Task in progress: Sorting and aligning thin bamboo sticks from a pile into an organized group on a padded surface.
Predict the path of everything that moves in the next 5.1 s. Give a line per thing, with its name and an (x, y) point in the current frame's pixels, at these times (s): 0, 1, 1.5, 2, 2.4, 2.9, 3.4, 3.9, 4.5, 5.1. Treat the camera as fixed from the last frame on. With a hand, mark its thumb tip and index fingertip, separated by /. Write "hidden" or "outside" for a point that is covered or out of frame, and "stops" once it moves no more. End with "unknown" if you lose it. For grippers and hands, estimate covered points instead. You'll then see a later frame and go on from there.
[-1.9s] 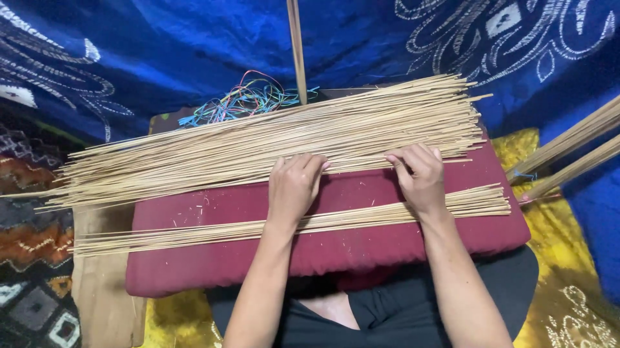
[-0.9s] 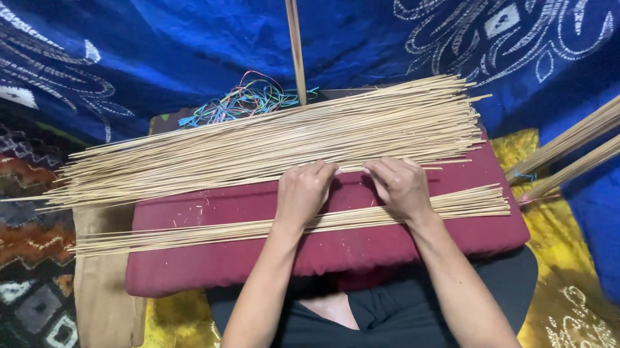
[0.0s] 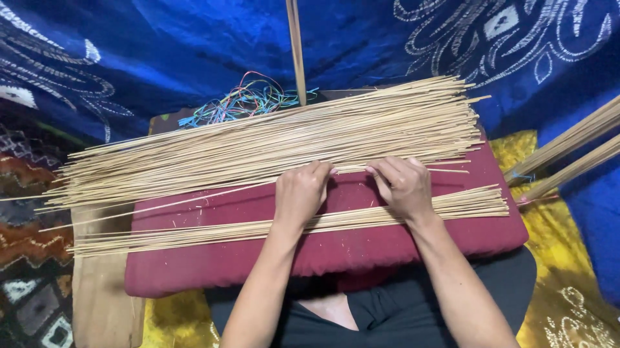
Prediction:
thin bamboo stick: (256, 186) (278, 182) (292, 178) (308, 180) (312, 178) (319, 175) (334, 174) (341, 172) (362, 165) (365, 168)

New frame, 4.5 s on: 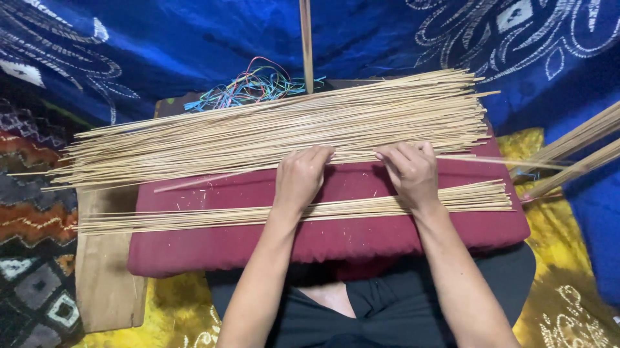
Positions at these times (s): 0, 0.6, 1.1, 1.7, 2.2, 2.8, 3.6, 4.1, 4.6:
thin bamboo stick: (368, 155) (371, 158) (375, 161) (396, 156) (404, 157) (405, 161) (418, 159) (424, 159) (431, 170)
left hand: (327, 156)/(334, 155) (330, 161)/(335, 162) (336, 163)/(337, 163) (331, 159)/(334, 157) (340, 162)/(341, 161) (330, 161)/(333, 158) (334, 169)/(339, 170) stops
right hand: (379, 155)/(375, 153) (380, 155)/(377, 156) (376, 157)/(374, 158) (379, 156)/(375, 155) (371, 157)/(368, 155) (373, 157)/(370, 156) (373, 163)/(367, 165) (374, 162)/(367, 164) (363, 166)/(361, 165)

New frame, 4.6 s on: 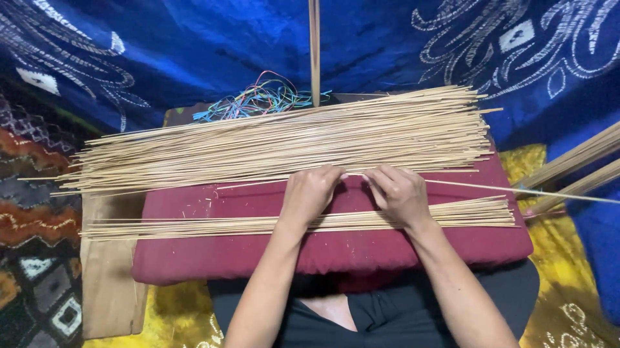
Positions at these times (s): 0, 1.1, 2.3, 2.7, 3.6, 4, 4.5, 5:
thin bamboo stick: (434, 182) (445, 190) (459, 172) (467, 175) (474, 169) (478, 178) (479, 178) (463, 169)
left hand: (340, 178)/(342, 177) (324, 170)/(330, 167) (324, 175)/(334, 175) (321, 172)/(330, 172) (321, 170)/(327, 169) (326, 173)/(328, 172) (308, 176)/(316, 176) (288, 172)/(297, 173)
right hand: (367, 176)/(365, 175) (378, 170)/(374, 168) (379, 173)/(373, 173) (377, 172)/(371, 170) (365, 169)/(361, 168) (359, 172)/(353, 172) (358, 175)/(349, 173) (340, 168)/(336, 171)

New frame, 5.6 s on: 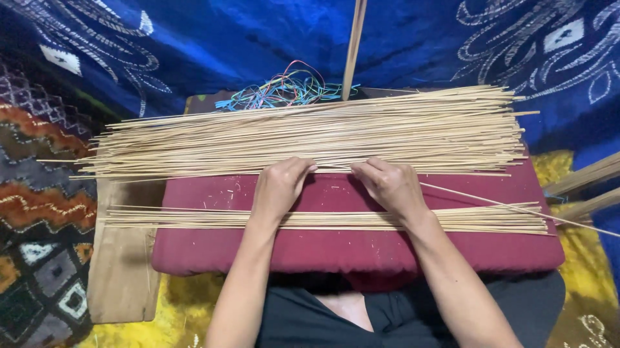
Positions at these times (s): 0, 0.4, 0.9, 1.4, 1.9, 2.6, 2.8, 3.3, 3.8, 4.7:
thin bamboo stick: (480, 198) (480, 200) (477, 182) (473, 186) (471, 188) (461, 196) (456, 176) (447, 178) (438, 178) (420, 185)
left hand: (310, 169)/(316, 167) (308, 167)/(312, 166) (297, 168)/(305, 171) (296, 168)/(304, 172) (314, 174)/(323, 174) (316, 174)/(324, 173) (318, 174)/(324, 169) (309, 178)/(322, 174) (325, 180)/(330, 178) (318, 171)/(323, 170)

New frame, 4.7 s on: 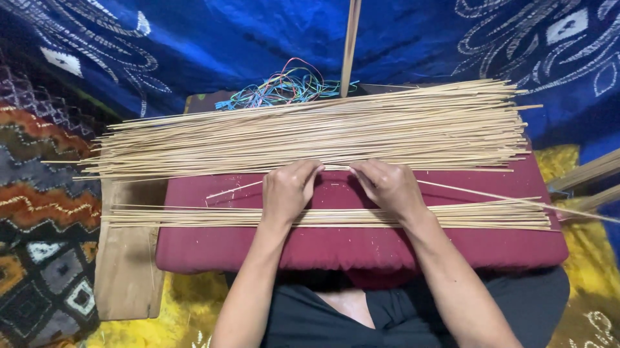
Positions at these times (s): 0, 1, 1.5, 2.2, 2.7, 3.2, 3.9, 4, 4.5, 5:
thin bamboo stick: (421, 182) (390, 167) (380, 172) (376, 172) (358, 170) (346, 173) (336, 169) (330, 170) (331, 166) (316, 174)
right hand: (360, 173)/(353, 172) (370, 170)/(365, 173) (361, 176)/(356, 175) (353, 174)/(349, 174) (371, 168)/(367, 170) (363, 173)/(359, 175) (357, 172)/(353, 173) (358, 172)/(356, 171) (359, 169)/(358, 169) (365, 172)/(364, 174)

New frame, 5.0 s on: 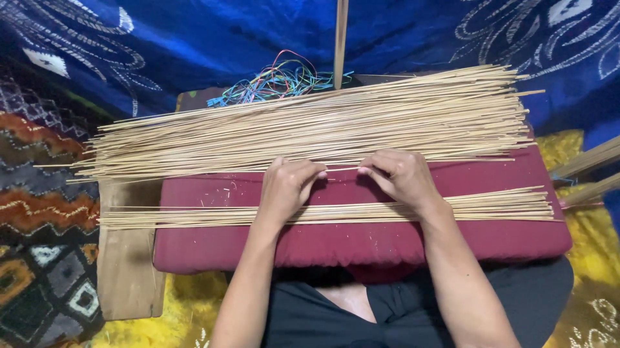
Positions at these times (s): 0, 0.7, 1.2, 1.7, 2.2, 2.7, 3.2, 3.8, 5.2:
thin bamboo stick: (315, 171) (302, 169) (285, 174) (277, 179) (274, 173) (265, 175) (251, 175) (242, 180) (221, 179)

